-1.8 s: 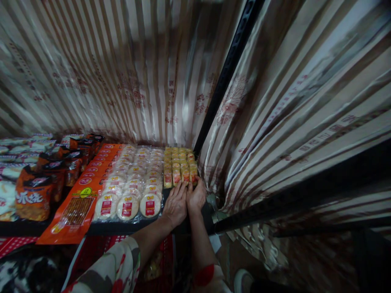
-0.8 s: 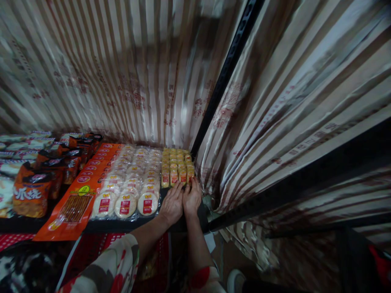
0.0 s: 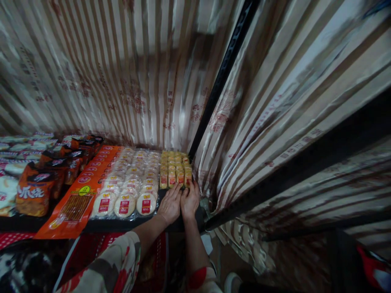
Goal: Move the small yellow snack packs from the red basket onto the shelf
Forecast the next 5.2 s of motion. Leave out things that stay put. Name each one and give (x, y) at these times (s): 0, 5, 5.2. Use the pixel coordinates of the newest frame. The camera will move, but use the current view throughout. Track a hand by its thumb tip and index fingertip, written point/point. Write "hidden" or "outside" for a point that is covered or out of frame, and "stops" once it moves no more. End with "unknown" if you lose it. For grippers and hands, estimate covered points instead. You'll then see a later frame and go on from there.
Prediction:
small yellow snack pack: hidden (106, 280) (110, 268)
left hand: (179, 201)/(183, 192) (100, 281)/(106, 277) (104, 274)/(110, 271)
right hand: (188, 190)/(189, 180) (114, 271)/(111, 275) (117, 267)/(114, 264)

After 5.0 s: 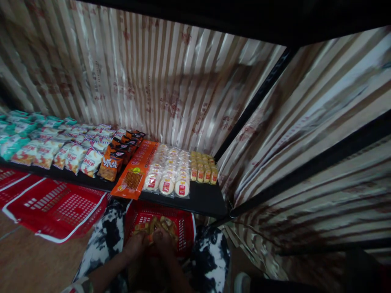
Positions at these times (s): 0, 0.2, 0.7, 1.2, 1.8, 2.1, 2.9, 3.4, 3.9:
small yellow snack pack: (150, 238) (153, 231) (179, 220) (184, 220) (201, 207) (202, 201) (204, 194) (205, 191) (203, 188)
left hand: (146, 238)/(148, 238) (149, 233)/(151, 234) (175, 225)/(177, 225) (180, 226)/(181, 224) (199, 211)/(199, 207) (199, 205)/(200, 202) (201, 197)/(201, 195) (202, 194)/(203, 193) unknown
right hand: (156, 233)/(153, 235) (160, 230)/(156, 228) (181, 218)/(182, 211) (187, 217)/(189, 209) (203, 209)/(203, 204) (204, 204)/(204, 199) (205, 199)/(206, 194) (205, 197)/(207, 191) (204, 193)/(204, 188)

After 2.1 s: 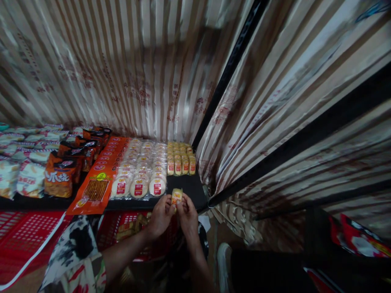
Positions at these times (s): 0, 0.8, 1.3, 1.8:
small yellow snack pack: (177, 198) (181, 188) (182, 184) (180, 181)
left hand: (174, 204)/(175, 199) (176, 193)/(178, 190) (177, 190)/(180, 186) unknown
right hand: (179, 201)/(180, 194) (181, 193)/(184, 187) (181, 191)/(184, 183) (181, 187)/(182, 180)

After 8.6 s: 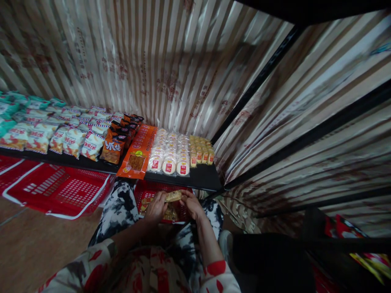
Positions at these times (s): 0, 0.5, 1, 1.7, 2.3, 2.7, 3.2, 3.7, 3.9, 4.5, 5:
small yellow snack pack: (173, 196) (175, 194) (176, 192) (182, 189) (189, 184) (195, 181) (202, 174) (204, 172) (205, 171) (205, 167) (204, 162)
left hand: (165, 204)/(170, 196) (170, 200)/(171, 195) (176, 196)/(172, 196) (181, 192)/(178, 194) (189, 184)/(186, 186) (195, 179)/(192, 181) (202, 173)/(200, 176) (201, 171)/(201, 170) (201, 172)/(200, 167) (204, 169)/(205, 170) (201, 172)/(203, 167)
right hand: (179, 196)/(179, 192) (182, 188)/(181, 184) (183, 183)/(182, 181) (189, 183)/(187, 179) (193, 190)/(191, 178) (197, 187)/(196, 178) (203, 177)/(203, 174) (204, 176)/(204, 172) (204, 175)/(205, 171) (205, 170)/(206, 166) (205, 166)/(207, 162)

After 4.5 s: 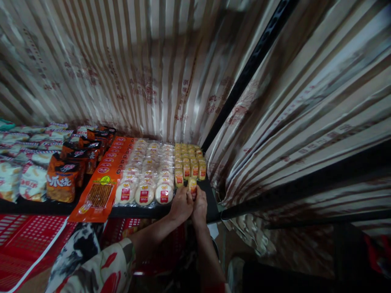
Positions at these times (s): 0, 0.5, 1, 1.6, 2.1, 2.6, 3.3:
small yellow snack pack: (192, 187) (191, 181) (189, 176) stops
left hand: (189, 193)/(192, 192) (186, 195)/(190, 188) (186, 197)/(189, 188) (188, 188)/(188, 181) stops
right hand: (192, 193)/(194, 185) (191, 187)/(195, 180) (189, 181)/(193, 178) (190, 184)/(191, 180) stops

